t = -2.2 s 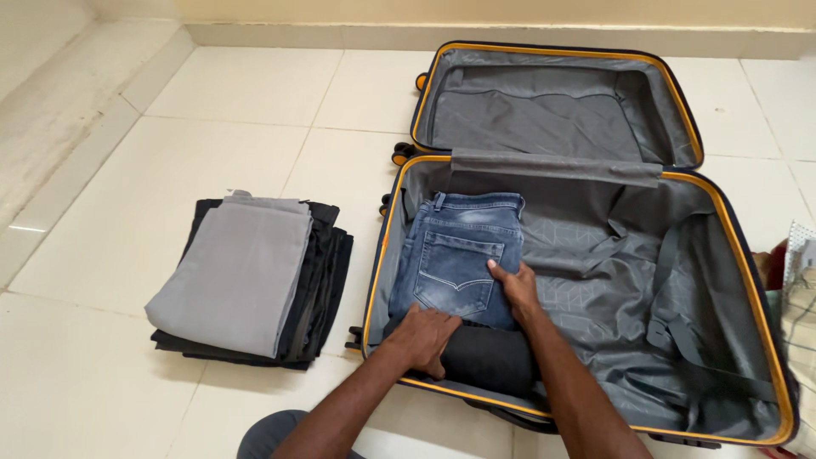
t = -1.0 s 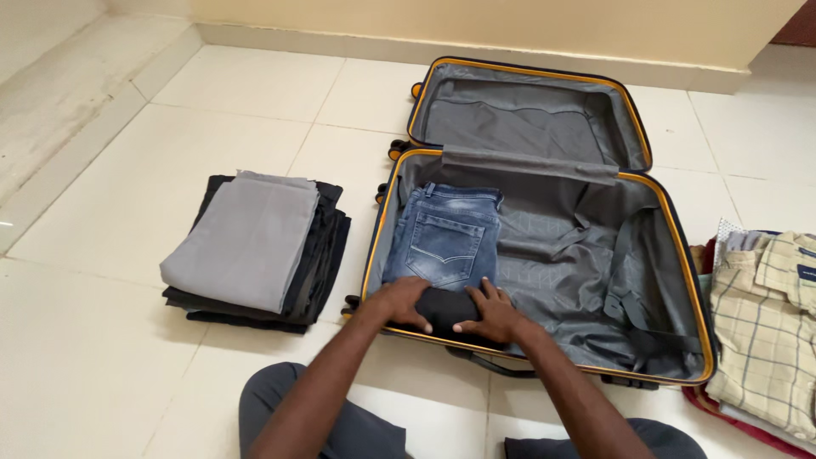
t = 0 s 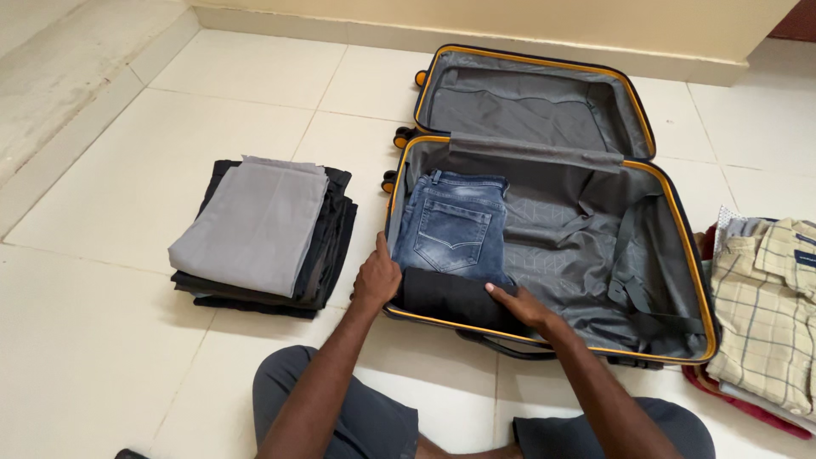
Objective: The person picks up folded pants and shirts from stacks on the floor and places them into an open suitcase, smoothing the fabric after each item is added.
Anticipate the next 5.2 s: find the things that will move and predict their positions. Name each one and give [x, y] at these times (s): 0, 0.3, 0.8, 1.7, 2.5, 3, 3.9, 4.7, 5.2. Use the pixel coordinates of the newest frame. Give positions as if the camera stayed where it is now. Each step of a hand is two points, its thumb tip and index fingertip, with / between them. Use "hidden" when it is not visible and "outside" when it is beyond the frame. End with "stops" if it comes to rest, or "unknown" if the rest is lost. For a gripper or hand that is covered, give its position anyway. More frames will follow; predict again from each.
left hand: [391, 263]/[377, 231] [394, 261]/[378, 230] [457, 293]/[444, 272] [405, 266]/[410, 250] [264, 267]/[244, 212] stops
right hand: [489, 287]/[499, 294] [485, 288]/[496, 295] [455, 299]/[465, 270] [437, 277]/[441, 262] [275, 271]/[275, 233] [283, 284]/[281, 242] [283, 287]/[284, 241] [289, 237]/[317, 226] [270, 257]/[298, 244]

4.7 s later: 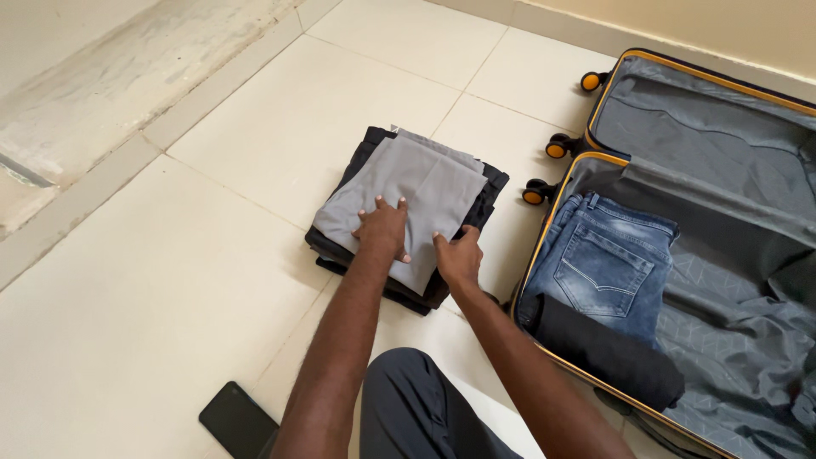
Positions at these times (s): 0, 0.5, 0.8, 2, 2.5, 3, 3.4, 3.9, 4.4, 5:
light gray folded pants: [404, 205] [404, 206] [405, 205] [403, 206] [403, 205] [402, 204] [402, 214] [403, 218] [409, 222] [414, 223]
left hand: [405, 262]/[401, 197] [406, 263]/[402, 197] [408, 263]/[402, 197] [407, 264]/[403, 197] [407, 263]/[401, 198] [415, 240]/[406, 195] [382, 221]/[353, 201] [352, 249]/[320, 247] [369, 242]/[343, 250] [402, 251]/[390, 237]
right hand: [436, 233]/[464, 229] [412, 248]/[438, 241] [421, 250]/[440, 243] [421, 252]/[440, 234] [419, 253]/[440, 239] [420, 250]/[440, 244] [417, 250]/[422, 243] [437, 256]/[447, 249] [460, 249]/[467, 272] [486, 230]/[449, 241]

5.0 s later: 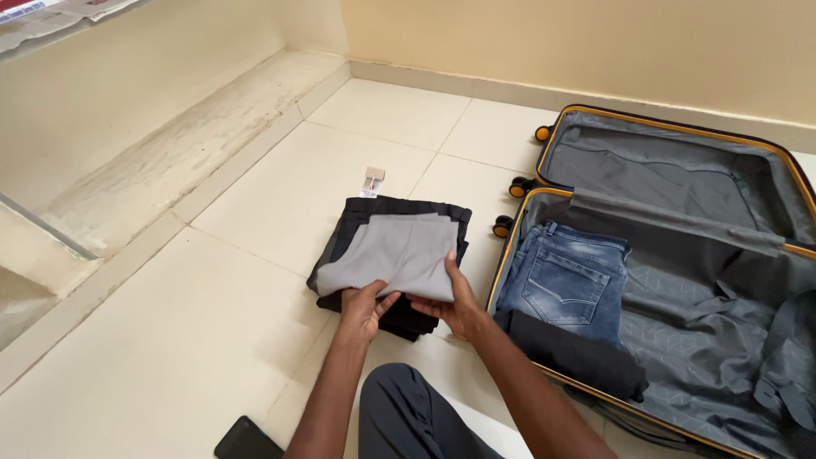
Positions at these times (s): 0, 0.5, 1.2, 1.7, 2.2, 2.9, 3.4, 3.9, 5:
light gray folded pants: [396, 258] [501, 232] [581, 273] [562, 280] [567, 280] [573, 278] [576, 297] [591, 285] [574, 276]
left hand: [385, 280]/[376, 271] [491, 256]/[482, 237] [525, 301]/[520, 298] [527, 296]/[503, 279] [541, 293]/[510, 285] [522, 274]/[515, 287] [527, 283]/[524, 293] [554, 282]/[562, 272] [560, 307]/[561, 274]
right hand: [453, 254]/[427, 269] [548, 229]/[540, 208] [505, 281]/[537, 249] [606, 306]/[625, 307] [590, 313]/[602, 334] [612, 303]/[607, 294] [606, 329]/[603, 322] [623, 309]/[616, 287] [580, 309]/[597, 279]

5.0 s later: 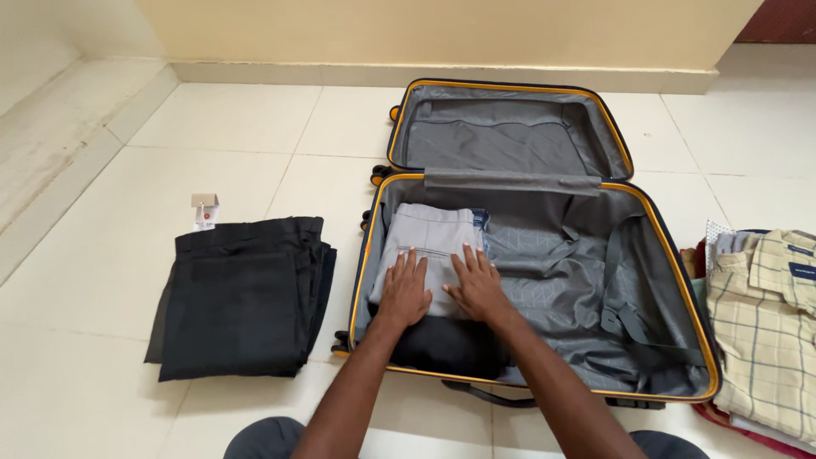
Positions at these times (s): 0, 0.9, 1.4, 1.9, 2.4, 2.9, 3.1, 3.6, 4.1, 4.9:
left hand: [427, 292]/[421, 257] [438, 279]/[420, 242] [440, 277]/[422, 244] [437, 278]/[421, 239] [438, 277]/[421, 239] [438, 276]/[420, 240] [438, 275]/[417, 240] [436, 276]/[421, 239] [443, 277]/[422, 238] [408, 304]/[400, 286]
right hand: [446, 287]/[456, 254] [439, 278]/[453, 247] [438, 278]/[453, 249] [438, 278]/[451, 246] [438, 276]/[452, 245] [424, 241]/[431, 217] [420, 247]/[423, 227] [424, 274]/[433, 240] [433, 306]/[443, 275] [440, 303]/[453, 302]

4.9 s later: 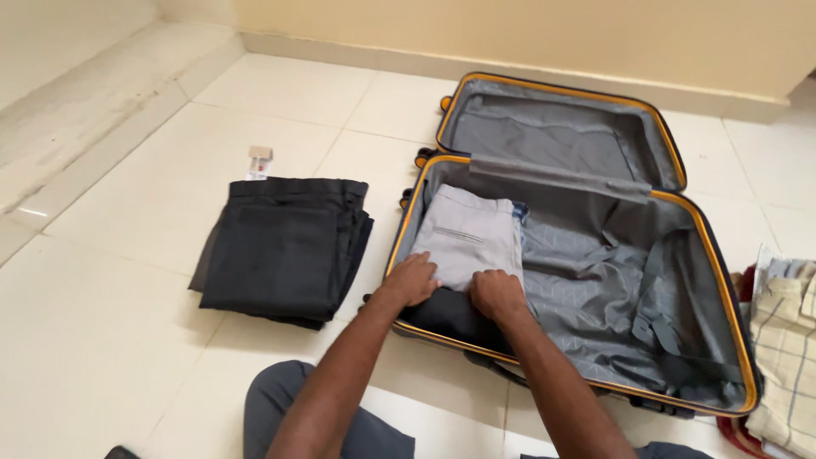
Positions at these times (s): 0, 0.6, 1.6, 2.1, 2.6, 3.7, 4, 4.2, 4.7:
black folded pants with tags: [281, 249] [281, 249] [279, 246] [275, 228] [292, 220] [461, 148] [493, 166] [493, 207] [462, 246]
left hand: [440, 283]/[435, 267] [311, 257]/[311, 235] [299, 269]/[289, 245] [265, 282]/[260, 248] [285, 249]/[293, 232] [459, 93]/[456, 82] [471, 148]/[458, 129] [460, 205]/[431, 183] [454, 258]/[428, 249]
right hand: [471, 287]/[482, 288] [352, 271]/[357, 263] [301, 295]/[308, 290] [298, 247]/[303, 242] [324, 234]/[314, 244] [479, 226]/[461, 228] [542, 205]/[549, 194] [541, 211]/[554, 189] [507, 238]/[523, 223]

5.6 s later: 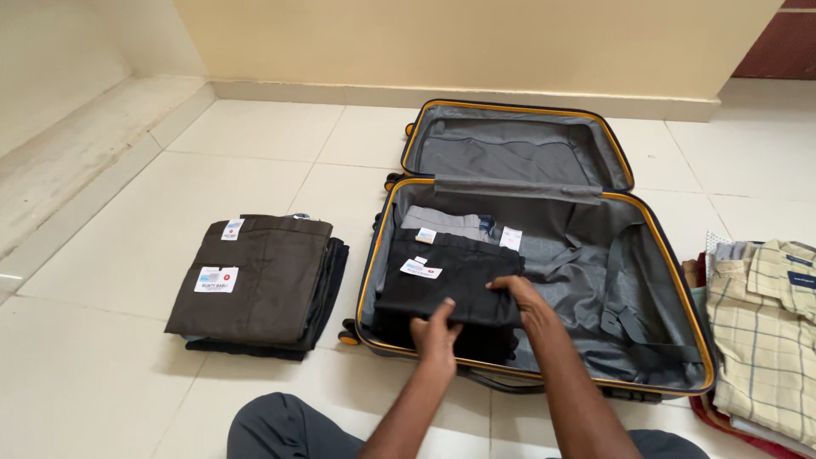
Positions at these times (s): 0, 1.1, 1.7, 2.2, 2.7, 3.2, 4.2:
black folded pants with tags: [449, 278] [448, 257] [450, 265] [449, 258] stops
left hand: [443, 297]/[432, 297] [402, 294]/[384, 264] [416, 294]/[424, 261] [443, 311]/[434, 270] stops
right hand: [490, 284]/[485, 285] [470, 288]/[486, 263] [467, 298]/[485, 249] [444, 313]/[459, 278] [439, 310]/[456, 273] [408, 247]/[406, 216] [424, 252]/[433, 225]

